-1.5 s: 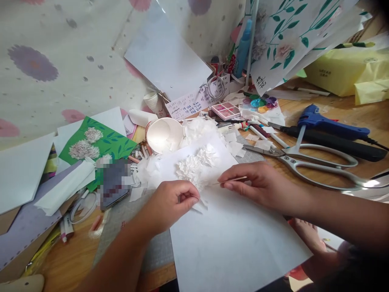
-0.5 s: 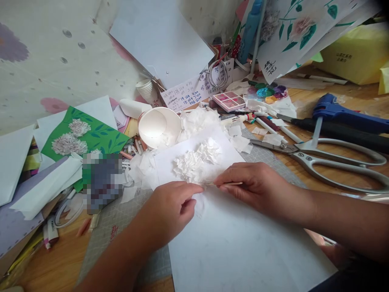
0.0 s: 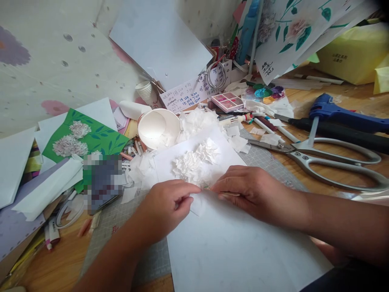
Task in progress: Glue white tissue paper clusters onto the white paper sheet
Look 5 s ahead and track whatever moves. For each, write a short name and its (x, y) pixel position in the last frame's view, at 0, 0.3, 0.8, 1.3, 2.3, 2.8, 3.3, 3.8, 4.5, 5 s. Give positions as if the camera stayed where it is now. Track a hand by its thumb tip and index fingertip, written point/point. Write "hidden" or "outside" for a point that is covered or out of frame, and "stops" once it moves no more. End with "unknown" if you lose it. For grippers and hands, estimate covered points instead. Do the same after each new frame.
thin wooden stick: (220, 192) (227, 197) (217, 189) (213, 184) (233, 181) (222, 185) (239, 168) (289, 214) (209, 164) (205, 163)
small white tissue piece: (198, 202) (208, 185) (201, 186) (195, 186) (193, 187) (192, 187) (192, 181) hidden hidden hidden
left hand: (188, 198)/(201, 196) (197, 184)/(200, 182) (195, 184)/(197, 187) (188, 182)/(188, 183) (192, 192)/(191, 188) (187, 188)/(185, 191) (195, 188)/(196, 163) (194, 180)/(198, 166) (190, 189)/(190, 178) (186, 192)/(185, 184)
right hand: (223, 195)/(212, 197) (224, 200)/(215, 202) (230, 192)/(216, 194) (218, 187)/(211, 190) (235, 184)/(229, 185) (221, 187)/(212, 190) (246, 170)/(238, 168) (313, 225)/(285, 217) (208, 149)/(213, 157) (204, 156)/(209, 164)

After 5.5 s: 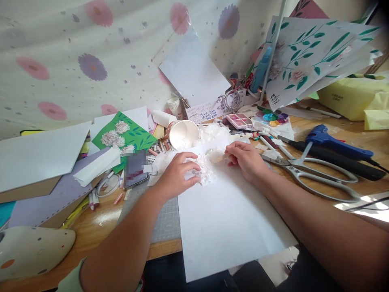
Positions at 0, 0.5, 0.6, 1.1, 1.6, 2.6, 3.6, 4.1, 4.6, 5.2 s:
white paper sheet with tissue flowers: (222, 206) (222, 206) (222, 206) (222, 206) (222, 206) (222, 206) (222, 206) (246, 196) (233, 190) (234, 189)
thin wooden stick: (226, 157) (250, 167) (247, 164) (249, 156) (241, 161) (235, 151) (241, 154) (261, 135) (247, 138) (252, 142)
left hand: (200, 177)/(200, 174) (209, 182)/(211, 164) (207, 180)/(208, 160) (182, 178)/(182, 170) (182, 189)/(183, 182) (164, 175)/(166, 173) (174, 182)/(180, 179) (169, 182)/(175, 175) (181, 189)/(183, 179) (180, 189)/(183, 178)
right hand: (225, 146)/(227, 154) (257, 161)/(256, 168) (254, 160)/(253, 167) (257, 158)/(247, 156) (244, 172)/(236, 160) (246, 170)/(233, 160) (238, 161)/(234, 149) (250, 143)/(247, 131) (238, 143)/(238, 135) (246, 147)/(245, 137)

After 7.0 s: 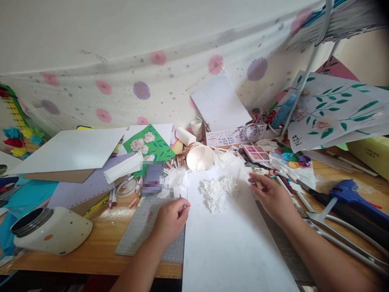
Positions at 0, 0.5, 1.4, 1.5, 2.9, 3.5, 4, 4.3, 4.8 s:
thin wooden stick: (258, 184) (258, 185) (258, 183) (258, 184) (261, 182) (234, 198) (231, 201) stops
small white tissue piece: hidden hidden hidden hidden (183, 180) (210, 191) (214, 213) stops
left hand: (186, 209)/(189, 212) (185, 208)/(188, 211) (184, 208)/(187, 211) (185, 208)/(187, 211) (181, 181)/(181, 183) (204, 195)/(206, 191) (206, 216)/(216, 209) (204, 214)/(218, 205) (204, 214)/(218, 210)
right hand: (251, 186)/(250, 175) (251, 186)/(249, 175) (250, 184)/(248, 174) (250, 184)/(248, 175) (253, 186)/(252, 173) (239, 197)/(232, 199) (237, 200)/(230, 204) (234, 204)/(228, 207) (236, 199)/(231, 204)

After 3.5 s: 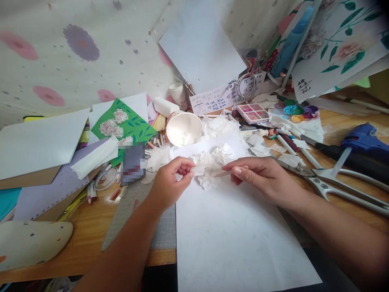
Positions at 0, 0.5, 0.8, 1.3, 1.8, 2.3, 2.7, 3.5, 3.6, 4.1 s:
small white tissue piece: (198, 169) (206, 191) (205, 190) (205, 193) (207, 193) (206, 194) (205, 195) (207, 193) stops
left hand: (191, 174)/(193, 169) (197, 197)/(207, 187) (195, 194)/(210, 181) (194, 194)/(210, 186) (195, 194)/(215, 185) (195, 194)/(213, 190) (193, 194)/(212, 192) (196, 195)/(214, 184) stops
right hand: (233, 171)/(224, 174) (230, 175)/(223, 180) (227, 180)/(220, 184) (229, 173)/(223, 179) (233, 168)/(228, 175) (230, 169)/(226, 176) (230, 172)/(226, 179) (229, 178)/(223, 183) (231, 175)/(226, 180) (230, 178)/(225, 184)

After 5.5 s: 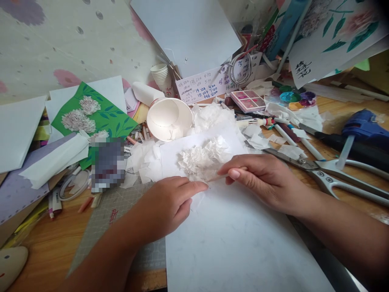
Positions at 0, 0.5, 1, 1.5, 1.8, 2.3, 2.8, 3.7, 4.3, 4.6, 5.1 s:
thin wooden stick: (222, 176) (226, 175) (223, 174) (224, 171) (224, 170) (226, 170) (231, 186) (216, 186) (243, 155) (266, 142) (271, 177)
small white tissue piece: (199, 196) (200, 196) (197, 196) (198, 196) (197, 196) (192, 194) (206, 179) (203, 184) (188, 179) hidden hidden
left hand: (186, 199)/(205, 191) (185, 199)/(206, 189) (182, 198)/(203, 190) (183, 198)/(207, 189) (181, 198)/(203, 190) (181, 197)/(195, 187) (198, 186)/(195, 186) (193, 190)/(194, 192) (178, 177)/(185, 174) (215, 217)/(213, 170) (212, 196)/(206, 158)
right hand: (229, 173)/(223, 181) (232, 169)/(226, 179) (227, 168)/(223, 176) (227, 163)/(225, 174) (228, 162)/(226, 173) (230, 158)/(226, 170) (242, 177)/(234, 187) (222, 195)/(215, 192) (262, 146)/(252, 153) (288, 137)/(274, 141) (287, 201)/(269, 189)

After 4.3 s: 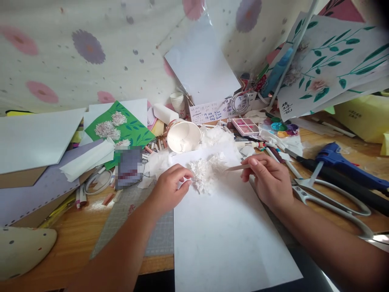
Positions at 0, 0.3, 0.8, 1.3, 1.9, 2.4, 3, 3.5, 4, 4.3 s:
thin wooden stick: (238, 167) (254, 159) (258, 186) (258, 188) hidden hidden hidden hidden hidden hidden
left hand: (189, 181)/(194, 179) (216, 215)/(216, 178) (214, 199)/(210, 168) (226, 181)/(226, 159) (196, 186)/(198, 167) (183, 203)/(189, 188) (180, 201)/(187, 191) (181, 200)/(188, 193) (180, 201)/(188, 196) (180, 200)/(188, 197)
right hand: (251, 162)/(245, 166) (267, 157)/(259, 159) (269, 204)/(257, 194) (269, 202)/(256, 193) (261, 195)/(257, 179) (258, 194)/(256, 182) (257, 193)/(253, 182) stops

